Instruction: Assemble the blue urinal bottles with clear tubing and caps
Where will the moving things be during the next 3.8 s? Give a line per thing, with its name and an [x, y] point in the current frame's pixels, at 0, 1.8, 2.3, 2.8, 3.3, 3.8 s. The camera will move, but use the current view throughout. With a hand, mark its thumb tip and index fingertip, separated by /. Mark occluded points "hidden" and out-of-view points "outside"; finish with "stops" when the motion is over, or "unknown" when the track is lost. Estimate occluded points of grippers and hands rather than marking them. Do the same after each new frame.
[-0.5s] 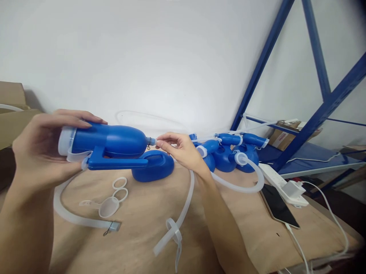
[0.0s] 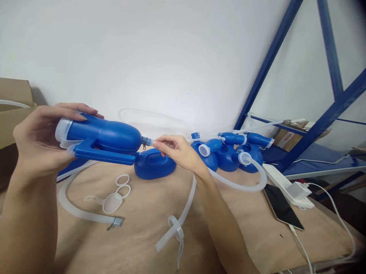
blue urinal receiver with handle: [103, 139] [161, 141] [126, 142] stops
blue urinal bottle: [53, 163] [53, 163] [53, 163] [53, 163] [54, 165] [47, 146]
blue urinal receiver with handle: [46, 137] [46, 137] [46, 137] [46, 137] [44, 138] [35, 92]
clear corrugated tube: [232, 184] [217, 192] stops
clear tube with wire clamp: [67, 205] [67, 205] [73, 199] [55, 223] [50, 222] [46, 212]
clear tube cap with strap: [176, 228] [176, 228] [176, 228] [162, 223] outside [145, 238]
right hand: [151, 144]/[153, 150] [167, 150]/[172, 136] [155, 173]/[158, 154] [159, 235]/[161, 224] outside [134, 186]/[136, 154]

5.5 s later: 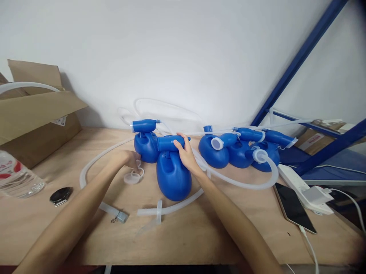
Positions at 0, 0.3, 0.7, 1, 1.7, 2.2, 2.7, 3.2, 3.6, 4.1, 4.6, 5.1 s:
blue urinal bottle: [173, 176] [174, 177] [174, 176] [174, 177] [171, 179] [171, 181] [174, 182] [175, 184] [182, 185] [183, 182] stops
blue urinal receiver with handle: [171, 143] [171, 143] [172, 143] [170, 143] [171, 144] [170, 146] [170, 145] [164, 149] [164, 160] [164, 160] [166, 162] [167, 163]
large white plastic ring: [137, 172] [144, 161] [154, 146] [156, 144] [157, 145] [156, 146] [157, 147] [151, 152] [154, 170] [153, 168] [156, 171] [156, 173]
small white plastic ring: [136, 166] [136, 166] [136, 166] [136, 166] [136, 166] [136, 166] [136, 166] [140, 170] [152, 150] [154, 151] [153, 153] [156, 151]
clear cap with strap: [132, 178] [133, 187] [135, 200] stops
right hand: [175, 140]/[176, 133] [176, 140]/[177, 135] [175, 140]/[177, 134] [174, 141]/[176, 135] [173, 142]/[176, 137] [173, 143]/[175, 138] [168, 144]/[174, 137] [164, 164]/[170, 138] [173, 169]/[164, 145] [174, 168]/[166, 147] stops

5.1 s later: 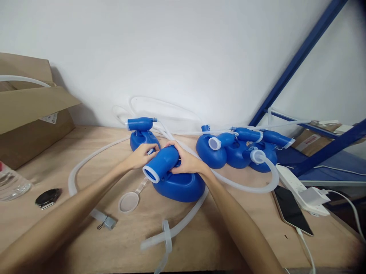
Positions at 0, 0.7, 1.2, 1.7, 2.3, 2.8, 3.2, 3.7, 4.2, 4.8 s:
blue urinal receiver with handle: [162, 164] [162, 163] [162, 164] [177, 144] [174, 149] [180, 147] [184, 147] [192, 151] [174, 148] [172, 140]
clear tube with wire clamp: [72, 181] [72, 181] [75, 184] [79, 181] [92, 176] [87, 188] stops
large white plastic ring: [151, 174] [151, 174] [147, 172] [170, 133] [163, 139] [164, 136] hidden hidden hidden hidden
clear cap with strap: [129, 202] [129, 202] [129, 202] [130, 203] [140, 153] [163, 138] [163, 140] [171, 145] [148, 147] [153, 142]
left hand: [159, 153]/[159, 155] [134, 173]/[139, 162] [116, 201]/[122, 201] [132, 211]/[142, 189] [151, 152]/[145, 141] [173, 141]/[172, 126] [183, 161]/[178, 124] [185, 174]/[184, 120] [167, 148]/[168, 140] [167, 145]/[172, 140]
right hand: [170, 171]/[163, 147] [167, 174]/[164, 148] [168, 176]/[164, 152] [182, 148]/[174, 138] [180, 148]/[173, 140] [185, 143]/[174, 140] [181, 148]/[181, 142] [189, 158]/[185, 140] [184, 179]/[177, 131] [174, 160]/[175, 144]

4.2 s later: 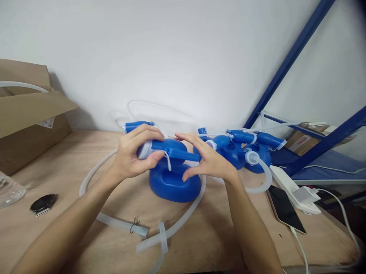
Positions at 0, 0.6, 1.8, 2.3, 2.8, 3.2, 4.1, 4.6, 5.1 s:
blue urinal receiver with handle: [170, 151] [168, 143] [169, 144] [168, 146] [145, 155] [128, 180] [123, 170] stops
clear tube with wire clamp: [83, 187] [83, 187] [83, 187] [83, 187] [83, 187] [82, 198] [67, 206] [69, 191] [76, 184]
clear cap with strap: [145, 150] [150, 145] [151, 148] [152, 152] [133, 149] hidden hidden hidden hidden
clear tube cap with strap: [163, 237] [163, 237] [163, 237] [163, 237] [163, 237] [164, 240] [143, 163] [129, 142] [139, 152]
left hand: [163, 150]/[164, 143] [164, 148]/[168, 143] [167, 152]/[170, 152] [169, 154]/[170, 150] [147, 160]/[151, 143] [136, 164]/[134, 166] [145, 176]/[150, 151] [141, 158]/[147, 122] unknown
right hand: [180, 180]/[173, 134] [170, 162]/[171, 146] [177, 160]/[164, 149] [179, 156]/[163, 153] [162, 163]/[160, 139] [166, 246]/[158, 222] [153, 171]/[148, 136] [158, 143]/[147, 137] [170, 170]/[168, 160]

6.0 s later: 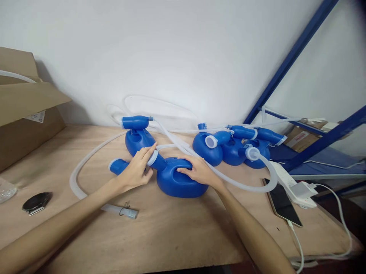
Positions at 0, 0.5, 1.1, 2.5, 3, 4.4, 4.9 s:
blue urinal bottle: [182, 179] [183, 180] [182, 181] [181, 183] [183, 184] [180, 184] [180, 201]
blue urinal receiver with handle: [121, 167] [121, 167] [121, 167] [121, 167] [121, 167] [121, 161] [119, 158]
clear tube with wire clamp: [74, 180] [70, 178] [105, 160] [71, 179] [84, 176] [55, 197] [55, 197]
clear cap with strap: [111, 166] [111, 166] [111, 166] [111, 166] [111, 166] hidden [112, 151]
left hand: [150, 167]/[159, 142] [159, 167]/[164, 146] [166, 144]/[173, 142] [163, 161]/[166, 163] [162, 161]/[166, 162] [116, 166]/[121, 155] [115, 170]/[130, 120]
right hand: [176, 169]/[174, 158] [177, 170]/[175, 159] [177, 174]/[174, 163] [166, 166]/[164, 161] [166, 165]/[161, 162] [159, 179]/[155, 163] [113, 176]/[129, 122]

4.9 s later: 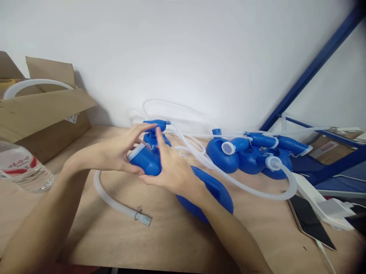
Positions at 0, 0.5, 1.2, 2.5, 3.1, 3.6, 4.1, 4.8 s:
blue urinal receiver with handle: [147, 159] [224, 120] [241, 123] [251, 144] [243, 145] [248, 150] [269, 128] [246, 133]
clear tube with wire clamp: [98, 185] [106, 183] [143, 163] [151, 173] [120, 155] [126, 163] [119, 134] hidden
clear cap with strap: [136, 151] [239, 97] [267, 112] [288, 118] [282, 132] [287, 131] [315, 118] hidden
left hand: [145, 170]/[156, 125] [155, 205]/[155, 205] [197, 146]/[186, 153] [226, 176]/[207, 182] [194, 154]/[178, 152] [210, 167]/[188, 162] [191, 150]/[191, 142] [194, 142]/[183, 159]
right hand: [140, 175]/[156, 127] [235, 118]/[257, 95] [247, 118]/[255, 103] [262, 135]/[240, 119] [278, 129]/[268, 130] [278, 134]/[267, 127] [299, 123]/[305, 129] [279, 124]/[280, 124]

